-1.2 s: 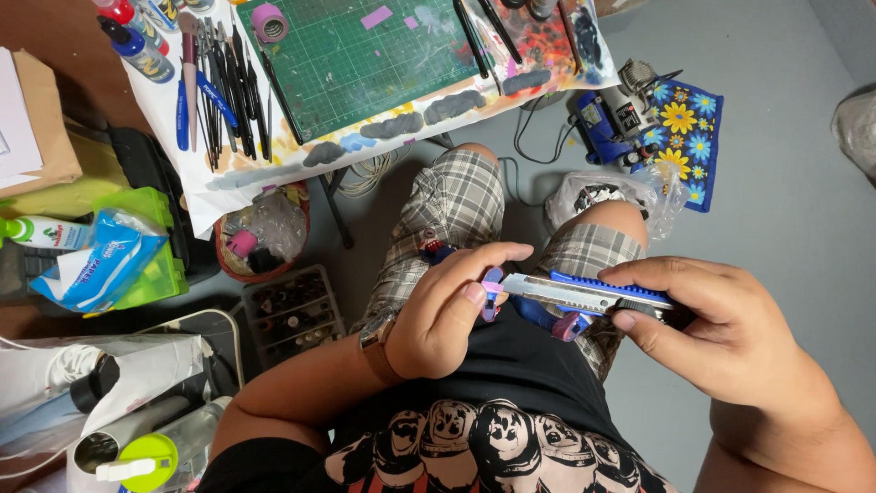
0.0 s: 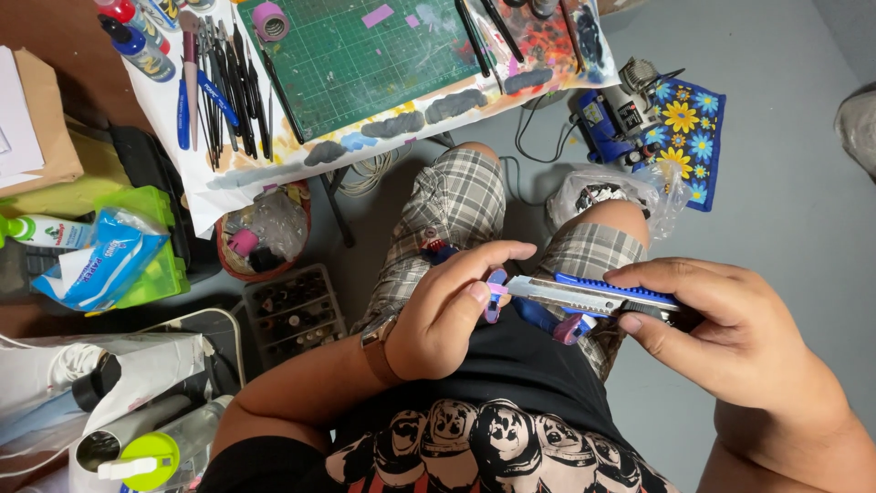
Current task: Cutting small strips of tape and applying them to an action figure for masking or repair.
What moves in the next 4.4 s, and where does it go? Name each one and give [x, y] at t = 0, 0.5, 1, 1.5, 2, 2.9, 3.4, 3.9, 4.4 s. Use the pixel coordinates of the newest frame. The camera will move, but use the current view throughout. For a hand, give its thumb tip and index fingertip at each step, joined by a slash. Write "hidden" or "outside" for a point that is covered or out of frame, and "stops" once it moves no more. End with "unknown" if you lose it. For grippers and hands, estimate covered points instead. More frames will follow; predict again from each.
blue utility knife: [600, 297] [605, 300] [634, 328] [608, 308] [599, 303] stops
left hand: [482, 286]/[529, 247] [486, 285]/[532, 250] [473, 276]/[523, 244] [468, 274]/[520, 242] [473, 274]/[523, 242] stops
right hand: [626, 323]/[614, 286] [632, 328]/[618, 287] [657, 359]/[651, 305] [638, 338]/[628, 296] [626, 333]/[618, 288] [628, 333]/[619, 289] [623, 330]/[615, 287] stops

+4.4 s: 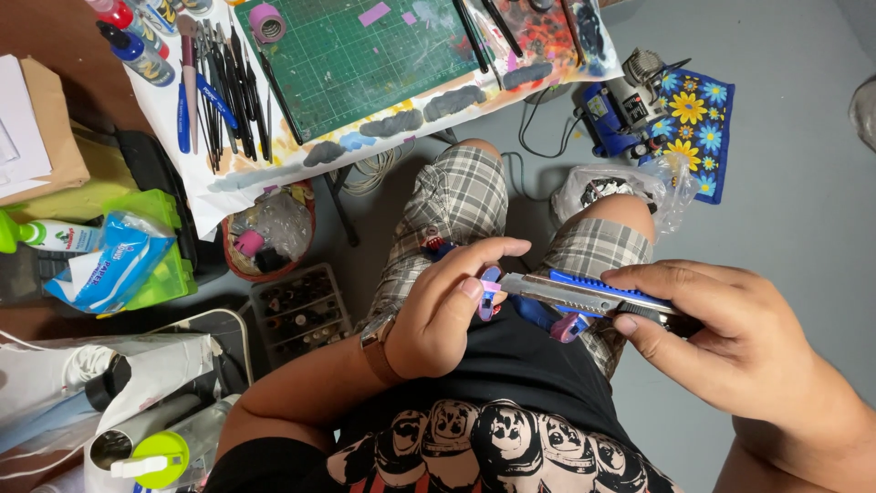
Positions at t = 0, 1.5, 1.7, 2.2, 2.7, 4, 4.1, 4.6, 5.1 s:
blue utility knife: [595, 300] [594, 323] [597, 326] [711, 258] [792, 324] [647, 321] [646, 319] [638, 316] [632, 312]
blue and red action figure: [502, 293] [498, 293] [500, 293] [503, 288] [504, 274] [520, 266] stops
small pink tape strip: [490, 286] [491, 284] [494, 283] [483, 278] [481, 284] [548, 310] [549, 312] [549, 317] [542, 311]
left hand: [475, 277]/[523, 242] [478, 279]/[525, 246] [480, 281]/[527, 248] [467, 271]/[513, 238] [479, 299]/[505, 238] [559, 324]/[538, 313] [559, 325]/[538, 313] [561, 330]/[538, 316] [556, 322]/[541, 310]
right hand: [625, 325]/[614, 282] [614, 351]/[620, 323] [624, 349]/[625, 330] [701, 308]/[693, 249] [668, 326]/[708, 315] [563, 310]/[602, 314] [563, 311]/[601, 313] [563, 310]/[598, 311] [557, 313]/[593, 310]

